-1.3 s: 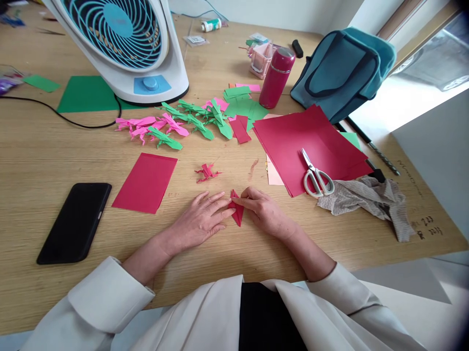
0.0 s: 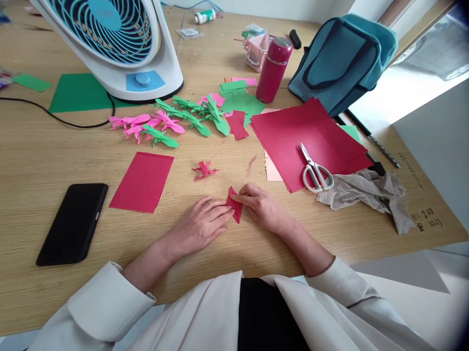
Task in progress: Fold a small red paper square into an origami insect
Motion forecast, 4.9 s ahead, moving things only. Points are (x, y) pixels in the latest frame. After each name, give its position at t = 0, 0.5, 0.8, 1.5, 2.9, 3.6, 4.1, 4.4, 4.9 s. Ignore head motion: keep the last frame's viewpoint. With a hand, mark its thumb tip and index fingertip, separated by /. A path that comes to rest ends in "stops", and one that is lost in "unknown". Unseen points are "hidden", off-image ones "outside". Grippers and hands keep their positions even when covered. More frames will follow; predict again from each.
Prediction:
left hand: (223, 226)/(236, 214) (224, 226)/(235, 219) (224, 227)/(236, 218) (224, 229)/(236, 220) (230, 233)/(238, 224) (233, 237)/(240, 227) (236, 233)/(243, 222) (236, 236)/(242, 222) (221, 212)/(238, 205)

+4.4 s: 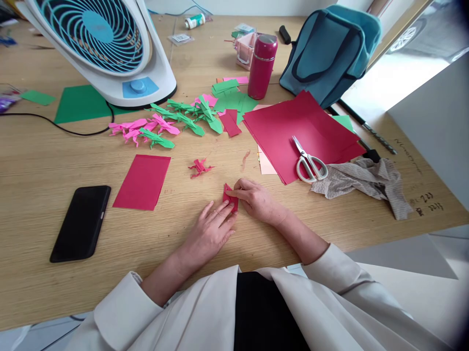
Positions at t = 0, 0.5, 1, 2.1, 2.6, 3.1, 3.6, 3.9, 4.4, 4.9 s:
left hand: (233, 228)/(238, 215) (217, 206)/(233, 199) (212, 209)/(233, 200) (222, 224)/(234, 200) (222, 224)/(234, 200) (221, 224)/(234, 200) (222, 224)/(234, 200) (222, 225)/(235, 202) (224, 229)/(236, 203) (223, 234)/(237, 206)
right hand: (237, 197)/(225, 195) (239, 193)/(226, 195) (242, 202)/(228, 196) (239, 214)/(229, 208) (246, 220)/(231, 213) (247, 228)/(234, 224) (244, 226)/(230, 218) (247, 216)/(234, 210) (245, 224)/(231, 219) (244, 226)/(232, 219)

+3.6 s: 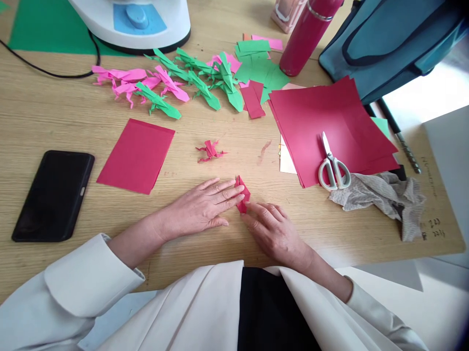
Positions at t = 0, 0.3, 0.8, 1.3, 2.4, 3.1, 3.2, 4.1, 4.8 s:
small red diamond-shaped folded paper: (243, 195) (243, 196) (242, 195) (241, 194) (239, 186) (254, 188) (253, 185) (245, 186) (248, 191)
left hand: (228, 220)/(247, 197) (228, 222)/(247, 199) (229, 226)/(248, 200) (227, 230)/(248, 204) (232, 188)/(230, 171) (248, 187)/(253, 167) (250, 185)/(250, 164) (249, 192)/(245, 184) (242, 185)/(239, 195)
right hand: (253, 227)/(239, 216) (259, 217)/(245, 207) (255, 226)/(241, 217) (253, 227)/(240, 217) (270, 206)/(262, 197) (258, 188)/(255, 189) (258, 187)/(257, 190) (250, 183)/(253, 184) (247, 192)/(250, 190)

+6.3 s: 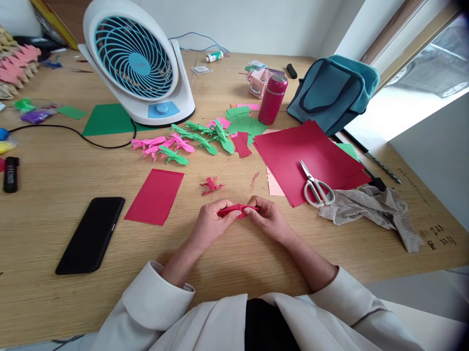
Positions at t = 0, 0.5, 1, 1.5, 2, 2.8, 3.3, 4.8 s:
small red diamond-shaped folded paper: (237, 210) (239, 213) (244, 206) (242, 205) (242, 208) (248, 212) (247, 223) (240, 225)
left hand: (241, 212)/(236, 218) (242, 214)/(238, 220) (231, 204)/(228, 213) (228, 200)/(227, 206) (231, 202)/(229, 212) (242, 217)/(249, 213) (240, 228)/(242, 230) (235, 238)/(239, 235)
right hand: (242, 211)/(248, 216) (243, 212)/(249, 220) (249, 203)/(257, 213) (250, 201)/(256, 212) (249, 203)/(255, 213) (249, 204)/(258, 217) (259, 222)/(254, 223) (247, 233)/(246, 237)

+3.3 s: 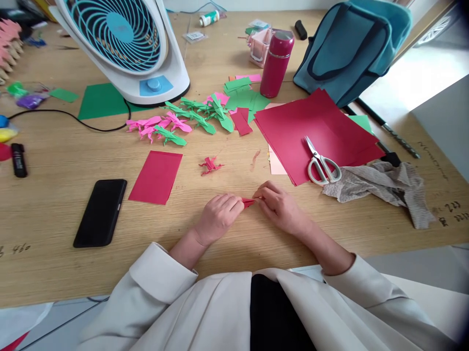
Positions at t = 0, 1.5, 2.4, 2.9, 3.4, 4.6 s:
left hand: (239, 206)/(241, 208) (234, 216)/(238, 213) (239, 211)/(240, 215) (238, 211)/(239, 216) (237, 213)/(238, 216) (238, 208)/(238, 213)
right hand: (258, 200)/(253, 202) (246, 211)/(246, 215) (251, 208)/(248, 211) (245, 209)/(245, 212) (245, 209)/(245, 212) (251, 207)/(249, 209)

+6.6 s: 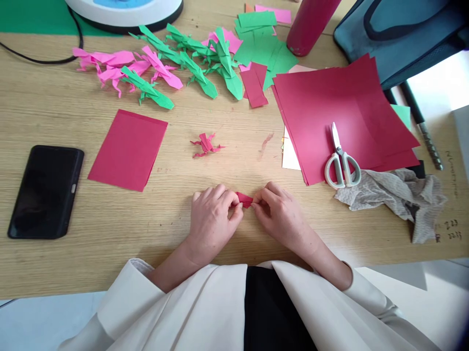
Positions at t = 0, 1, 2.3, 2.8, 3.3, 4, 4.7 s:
small red diamond-shaped folded paper: (243, 200) (244, 200) (238, 198) (238, 197) (234, 200) stops
left hand: (235, 204)/(234, 210) (235, 204)/(233, 208) (231, 205)/(234, 204) (229, 205)/(233, 205) (218, 213)/(231, 211) (223, 226)/(238, 209) (218, 225)/(230, 206)
right hand: (257, 203)/(257, 208) (258, 204)/(258, 208) (247, 206)/(242, 209) (247, 212)/(233, 204) (247, 211)/(231, 207) (249, 214)/(233, 207) (248, 217)/(233, 207)

